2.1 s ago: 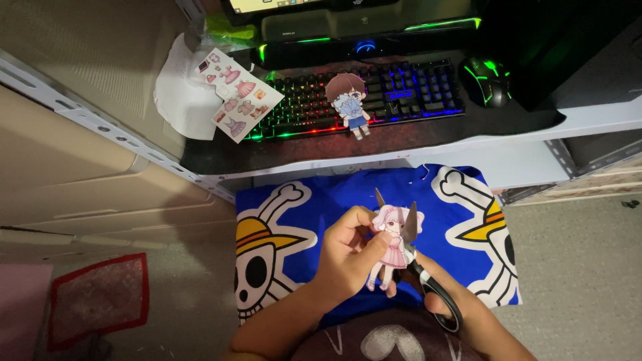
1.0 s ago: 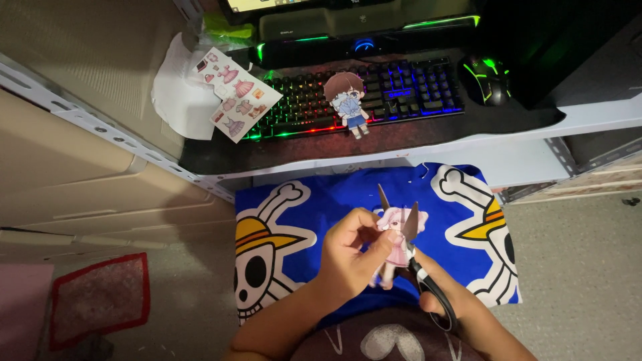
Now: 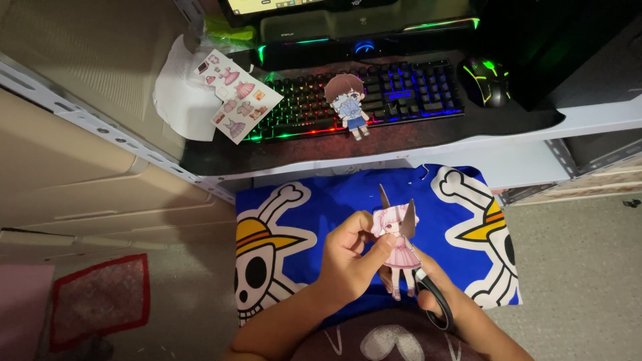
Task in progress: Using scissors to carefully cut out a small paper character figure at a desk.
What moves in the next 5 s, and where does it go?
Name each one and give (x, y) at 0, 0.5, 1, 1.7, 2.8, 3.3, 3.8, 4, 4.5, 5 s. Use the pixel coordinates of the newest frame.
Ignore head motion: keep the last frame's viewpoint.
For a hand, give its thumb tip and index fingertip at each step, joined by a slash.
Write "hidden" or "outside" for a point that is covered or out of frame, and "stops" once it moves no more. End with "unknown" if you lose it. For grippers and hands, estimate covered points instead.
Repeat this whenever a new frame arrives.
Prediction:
pink paper girl figure: (398, 247) (393, 250) (404, 249) (413, 255) (416, 248) (415, 247) (416, 246) (416, 247) stops
left hand: (392, 238)/(385, 241) (384, 221)/(376, 225) (384, 230)/(370, 234) (388, 240)/(370, 247) (389, 246)/(371, 254) (387, 245)/(371, 253) (388, 246)/(372, 254) (388, 246)/(373, 254) (387, 247)/(371, 253) (385, 245)/(368, 251)
right hand: (429, 302)/(378, 256) (426, 300)/(376, 250) (400, 252)/(373, 267) (444, 316)/(384, 277) (436, 306)/(384, 281) (432, 303)/(382, 285) (432, 303)/(379, 281) (430, 301)/(369, 266) (429, 302)/(371, 264) (429, 305)/(380, 271)

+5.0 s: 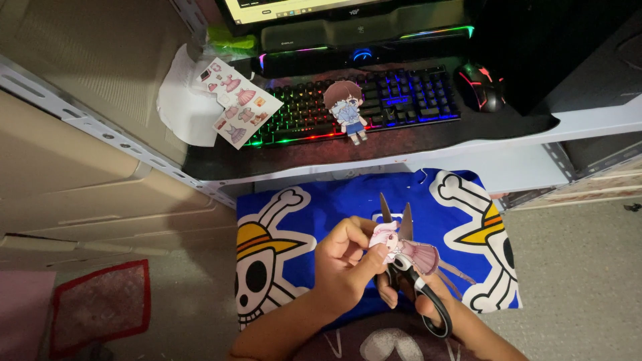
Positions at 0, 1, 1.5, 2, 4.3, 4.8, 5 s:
pink paper girl figure: (412, 254) (405, 257) (403, 257) (400, 254) (366, 238) (367, 233) (367, 233)
black and white scissors: (405, 271) (404, 272) (405, 272) (404, 274) (360, 268) stops
left hand: (384, 247)/(367, 253) (381, 244)/(364, 249) (382, 239)/(364, 245) (376, 237)/(362, 239) (343, 216)/(347, 215) (344, 213)/(349, 207) (343, 210)/(347, 204)

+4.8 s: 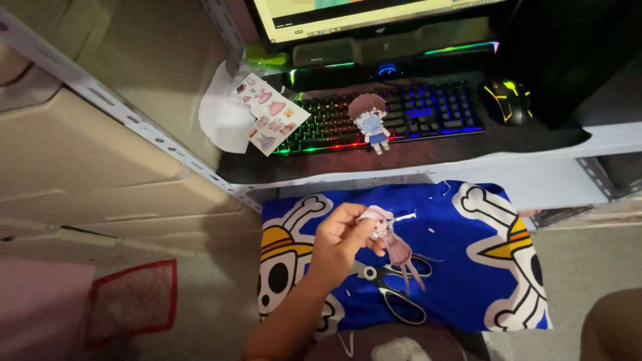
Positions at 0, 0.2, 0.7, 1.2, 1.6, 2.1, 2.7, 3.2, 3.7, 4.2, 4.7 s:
pink paper girl figure: (392, 243) (392, 243) (393, 242) (387, 236) (386, 238) (387, 239) (389, 241) (390, 242) (369, 231) (372, 220) (368, 226)
black LED computer mouse: (507, 101) (507, 101) (507, 101) (523, 98) (516, 95) (516, 96) (512, 96) (512, 95) (504, 105) stops
left hand: (370, 222)/(375, 217) (369, 220)/(373, 214) (369, 219)/(373, 213) (371, 215)/(376, 211) (369, 217)/(373, 214) (371, 219)/(375, 217) (372, 222)/(377, 218) (373, 223)/(377, 220) (351, 215)/(347, 207) (359, 213)/(352, 198) (358, 218)/(359, 201)

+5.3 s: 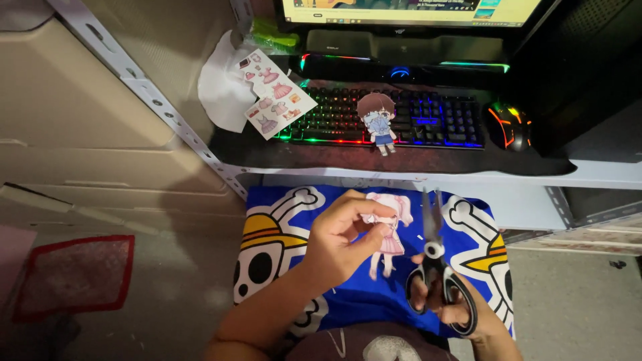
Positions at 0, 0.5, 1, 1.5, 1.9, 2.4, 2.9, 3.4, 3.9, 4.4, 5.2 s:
pink paper girl figure: (386, 233) (402, 247) (412, 252) (413, 253) (414, 252) (410, 251) stops
black and white scissors: (435, 263) (435, 276) (437, 272) (438, 271) (437, 269) (434, 267) stops
left hand: (386, 226)/(389, 214) (403, 234)/(409, 219) (416, 243)/(419, 227) (417, 244)/(421, 227) (417, 242)/(422, 229) (413, 240)/(419, 226) (412, 238)/(418, 226) (410, 241)/(416, 226) (410, 235)/(412, 227) stops
right hand: (439, 317)/(413, 259) (452, 327)/(406, 273) (450, 322)/(408, 258) (451, 318)/(408, 253) (451, 316)/(405, 259) (448, 314)/(404, 258) (446, 310)/(404, 260) (450, 307)/(402, 259) (447, 306)/(401, 255) (445, 307)/(401, 246) (443, 306)/(402, 246)

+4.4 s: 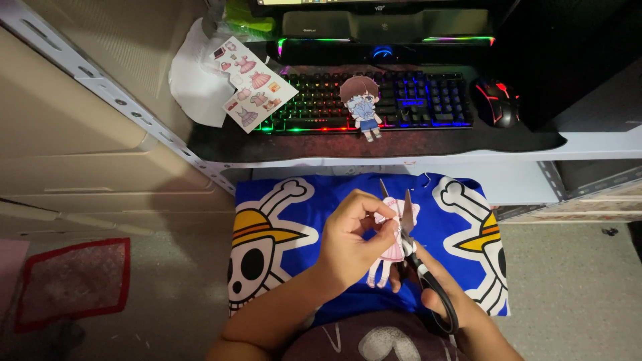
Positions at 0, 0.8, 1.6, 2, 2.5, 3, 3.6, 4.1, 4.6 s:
left hand: (395, 221)/(391, 218) (397, 222)/(392, 216) (400, 222)/(396, 214) (400, 222)/(395, 213) (400, 223)/(395, 213) (399, 224)/(392, 216) (398, 225)/(391, 216) (402, 225)/(394, 210) (402, 225)/(387, 193)
right hand: (431, 296)/(387, 234) (429, 294)/(389, 234) (436, 295)/(394, 241) (436, 295)/(392, 241) (437, 296)/(393, 235) (438, 294)/(388, 230) (437, 292)/(387, 231) (432, 292)/(395, 232) (431, 293)/(397, 225)

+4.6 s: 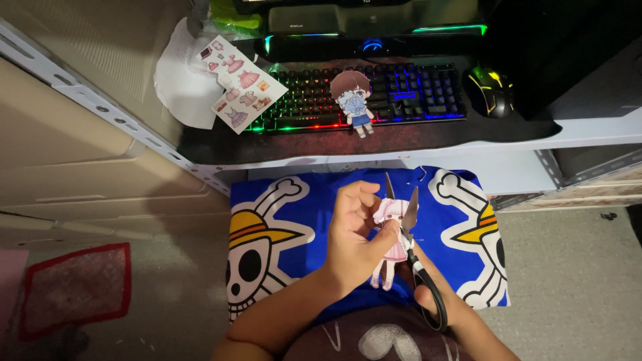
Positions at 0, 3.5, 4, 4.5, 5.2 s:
left hand: (395, 222)/(378, 191) (393, 223)/(370, 174) (394, 224)/(368, 174) (393, 227)/(368, 173) (394, 228)/(375, 173)

